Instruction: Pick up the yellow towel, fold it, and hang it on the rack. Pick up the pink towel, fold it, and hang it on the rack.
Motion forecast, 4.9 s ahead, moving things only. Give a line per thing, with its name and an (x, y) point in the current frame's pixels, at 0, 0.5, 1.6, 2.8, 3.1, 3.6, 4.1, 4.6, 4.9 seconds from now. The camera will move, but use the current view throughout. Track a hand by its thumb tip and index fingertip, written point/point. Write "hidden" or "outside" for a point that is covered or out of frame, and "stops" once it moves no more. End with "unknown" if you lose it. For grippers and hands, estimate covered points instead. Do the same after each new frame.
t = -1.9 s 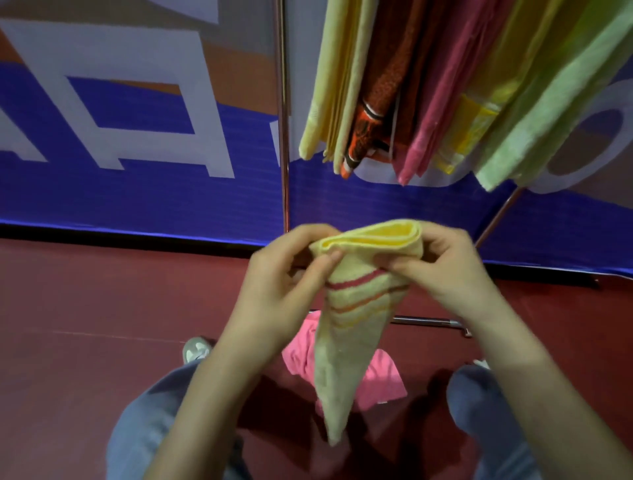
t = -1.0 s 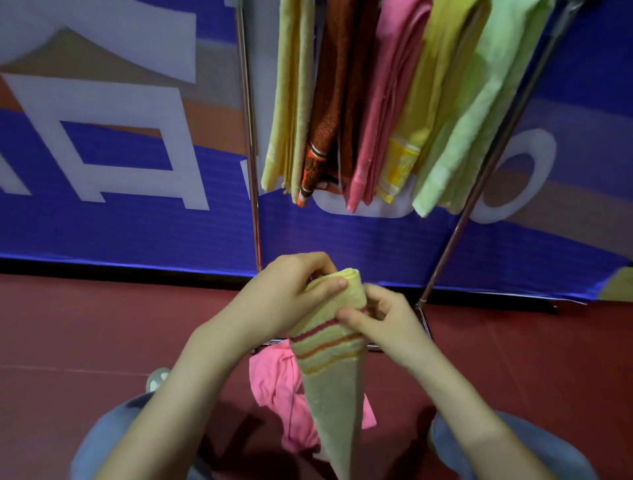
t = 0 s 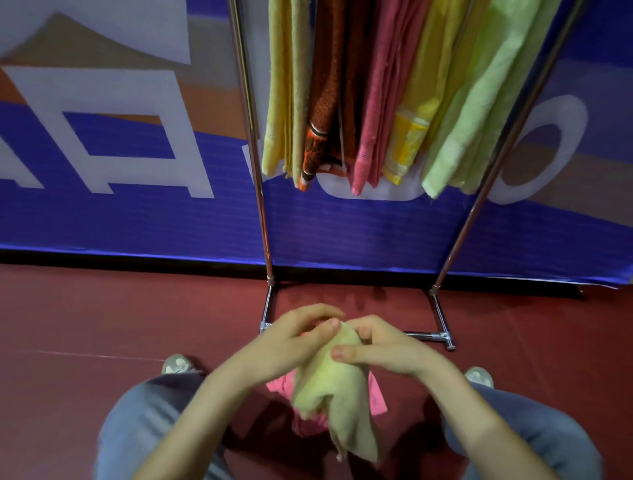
pale yellow striped towel: (334, 381) (349, 395) (592, 330) outside outside outside (550, 137) stops
left hand: (343, 322)/(352, 322) (354, 311)/(348, 339) (419, 229)/(431, 250) outside outside outside (433, 158)/(442, 164) (271, 338)/(279, 358) (291, 353)/(297, 368)
right hand: (326, 352)/(327, 356) (366, 367)/(359, 373) (457, 261)/(404, 275) outside outside outside (444, 182)/(451, 168) (347, 352)/(346, 348) (340, 359)/(340, 356)

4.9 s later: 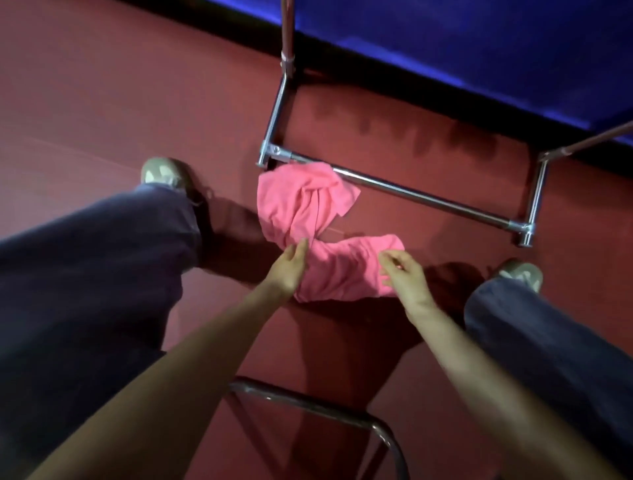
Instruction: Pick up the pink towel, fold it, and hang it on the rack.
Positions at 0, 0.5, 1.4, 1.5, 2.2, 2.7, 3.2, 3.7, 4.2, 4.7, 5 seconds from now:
bright pink towel: (318, 242) (318, 242) (357, 271) (367, 277) outside outside outside outside outside outside outside
left hand: (303, 236)/(308, 253) (333, 251)/(337, 264) (375, 238)/(383, 248) (399, 233)/(411, 245) unknown
right hand: (378, 258)/(379, 254) (403, 275)/(402, 276) (443, 261)/(429, 243) (440, 254)/(428, 243) unknown

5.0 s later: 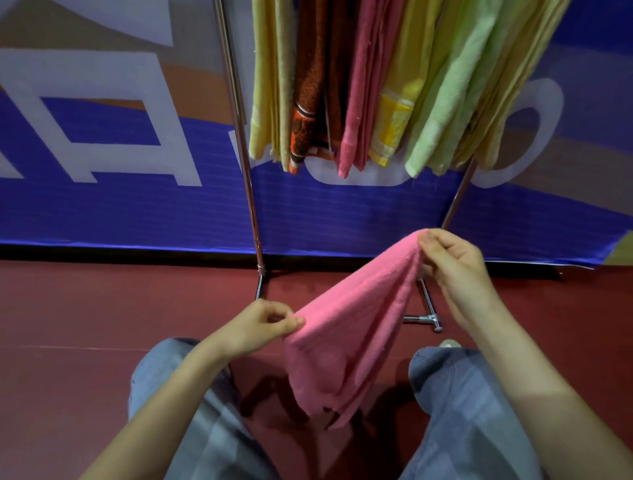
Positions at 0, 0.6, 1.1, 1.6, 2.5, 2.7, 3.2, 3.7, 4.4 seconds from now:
bright pink towel: (348, 335) (359, 339) (338, 365) (329, 406) (331, 419) (328, 420) (323, 415) (328, 412) (335, 391)
left hand: (305, 322)/(293, 336) (265, 342)/(265, 351) (307, 341)/(316, 343) (314, 345)/(323, 357) (310, 393)/(320, 404) (299, 394)/(318, 401) (295, 382)/(311, 392) (299, 377)/(306, 390) (300, 336)/(295, 349)
right hand: (415, 234)/(406, 238) (480, 245)/(458, 243) (355, 318)/(349, 313) (315, 363)/(307, 354) (344, 405)/(310, 378) (347, 410)/(305, 384) (326, 416)/(319, 397) (332, 402)/(338, 398) (358, 357)/(357, 346)

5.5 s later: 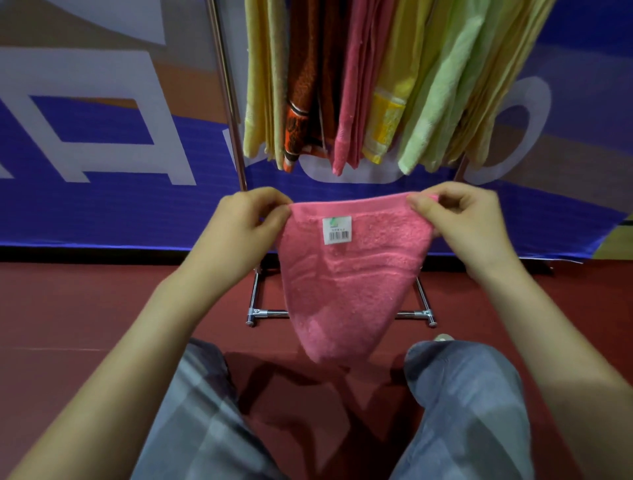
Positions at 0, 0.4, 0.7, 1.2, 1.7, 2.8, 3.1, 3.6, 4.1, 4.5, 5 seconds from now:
bright pink towel: (348, 275) (337, 333) (328, 355) (326, 369) (325, 385) (280, 334) (318, 364) (340, 364) (344, 358) (372, 334) (372, 317)
left hand: (288, 202)/(298, 207) (304, 259)/(315, 264) (324, 286)/(335, 285) (319, 322)/(333, 309) (349, 322)/(343, 325) (270, 223)/(261, 225) (274, 304)/(261, 309) (347, 304)/(334, 318) (335, 260)/(349, 294) (381, 231)/(391, 252) (381, 190)/(411, 229)
right hand: (405, 193)/(410, 198) (365, 261)/(370, 269) (339, 289)/(328, 296) (345, 325)/(348, 293) (318, 345)/(331, 344) (320, 377)/(314, 371) (328, 344)/(329, 348) (339, 330)/(349, 338) (346, 304)/(328, 311) (389, 264)/(348, 264) (401, 239)/(344, 240)

